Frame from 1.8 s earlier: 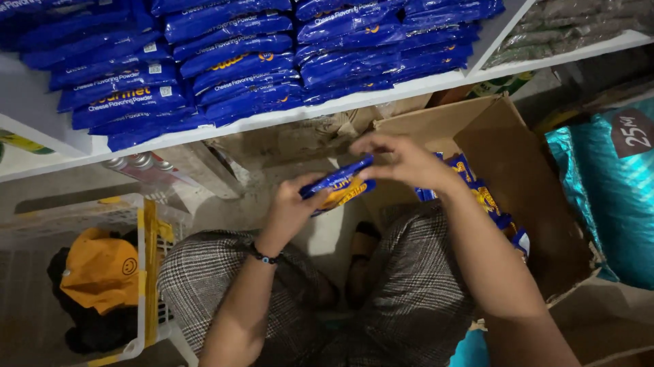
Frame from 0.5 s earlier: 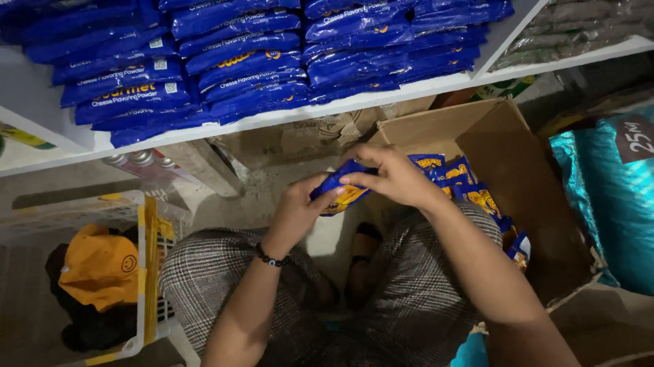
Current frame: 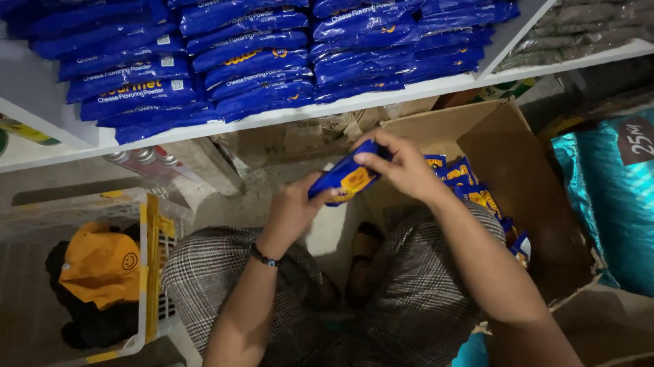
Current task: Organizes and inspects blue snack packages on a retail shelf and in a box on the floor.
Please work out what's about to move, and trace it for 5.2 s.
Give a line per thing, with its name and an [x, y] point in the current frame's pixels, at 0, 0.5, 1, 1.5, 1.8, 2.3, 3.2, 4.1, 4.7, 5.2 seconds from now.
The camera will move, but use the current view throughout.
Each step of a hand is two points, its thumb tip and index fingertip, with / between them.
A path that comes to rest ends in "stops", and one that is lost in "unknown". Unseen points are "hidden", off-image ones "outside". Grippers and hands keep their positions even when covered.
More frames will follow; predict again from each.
blue Cheesemiss cheese powder packet: [349, 175] [349, 183] [347, 163] [352, 182] [356, 196] [357, 171] [352, 179] [341, 166] [334, 164] [341, 173]
left hand: [339, 193]/[328, 174] [328, 185]/[322, 174] [329, 187]/[328, 170] [284, 154]/[332, 160] [322, 192]/[334, 181] [316, 185]/[326, 161] [308, 164]/[324, 160] [312, 166]/[316, 155] [306, 163]/[310, 154] [311, 165]/[317, 154]
right hand: [358, 162]/[355, 153] [363, 163]/[362, 159] [384, 135]/[382, 125] [393, 158]/[390, 148] [388, 176]/[381, 162] [384, 143]/[376, 139] [380, 130]/[372, 133] [363, 169]/[359, 149] [359, 180]/[353, 155] [364, 164]/[358, 149]

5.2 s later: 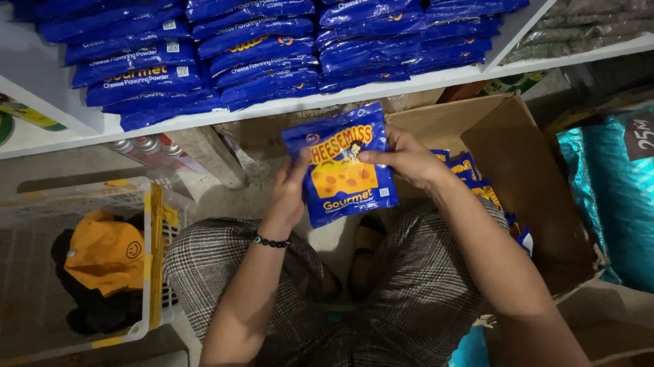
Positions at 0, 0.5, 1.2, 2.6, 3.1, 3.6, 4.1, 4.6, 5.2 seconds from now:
blue Cheesemiss cheese powder packet: [339, 164] [340, 165] [347, 172] [332, 160] [341, 176] [336, 180] [328, 164] [338, 176] [323, 164]
left hand: [310, 155]/[316, 145] [298, 149]/[311, 140] [307, 153]/[322, 147] [308, 160]/[306, 155] [337, 179]/[336, 167] [326, 166]/[333, 161] [301, 153]/[306, 147] [328, 167]/[331, 159] [273, 147]/[282, 142]
right hand: [362, 156]/[357, 140] [365, 144]/[357, 139] [375, 128]/[364, 131] [363, 161]/[361, 149] [357, 175]/[355, 159] [352, 175]/[353, 164] [372, 148]/[373, 138] [352, 166]/[351, 158] [364, 178]/[360, 154]

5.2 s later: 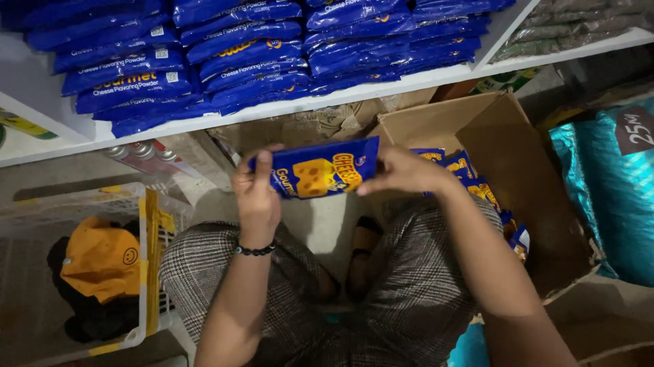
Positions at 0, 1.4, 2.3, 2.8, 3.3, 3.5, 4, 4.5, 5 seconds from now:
blue Cheesemiss cheese powder packet: [319, 170] [352, 164] [349, 184] [353, 187] [350, 187] [344, 182] [328, 169] [323, 165] [335, 169]
left hand: [268, 155]/[277, 150] [346, 190]/[358, 171] [327, 184]/[331, 171] [332, 189]/[333, 173] [319, 176]/[330, 168] [319, 182]/[332, 169] [329, 194]/[325, 170] [322, 189]/[317, 164] [330, 196]/[330, 174]
right hand: [360, 184]/[355, 160] [387, 161]/[385, 136] [383, 158]/[376, 143] [395, 132]/[386, 143] [371, 173]/[363, 147] [363, 163]/[364, 146] [358, 179]/[353, 153] [354, 189]/[347, 154] [357, 177]/[349, 157]

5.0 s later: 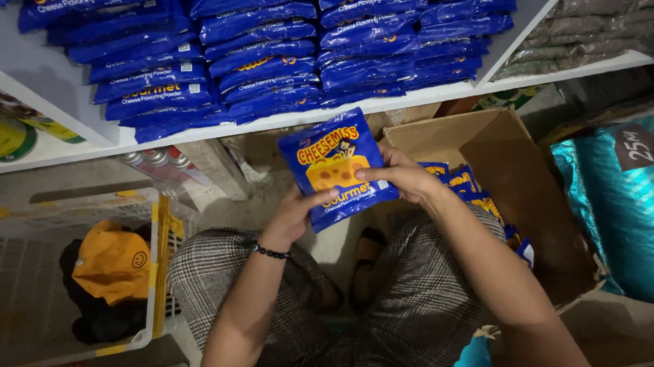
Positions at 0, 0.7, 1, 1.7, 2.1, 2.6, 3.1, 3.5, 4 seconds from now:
blue Cheesemiss cheese powder packet: [337, 169] [337, 170] [354, 135] outside outside outside outside outside outside
left hand: [332, 195]/[333, 174] [336, 209]/[328, 172] [324, 176]/[300, 130] [358, 4]/outside outside outside outside outside outside
right hand: [359, 177]/[351, 158] [376, 202]/[363, 149] [399, 181]/[389, 118] [460, 14]/outside outside outside outside outside outside

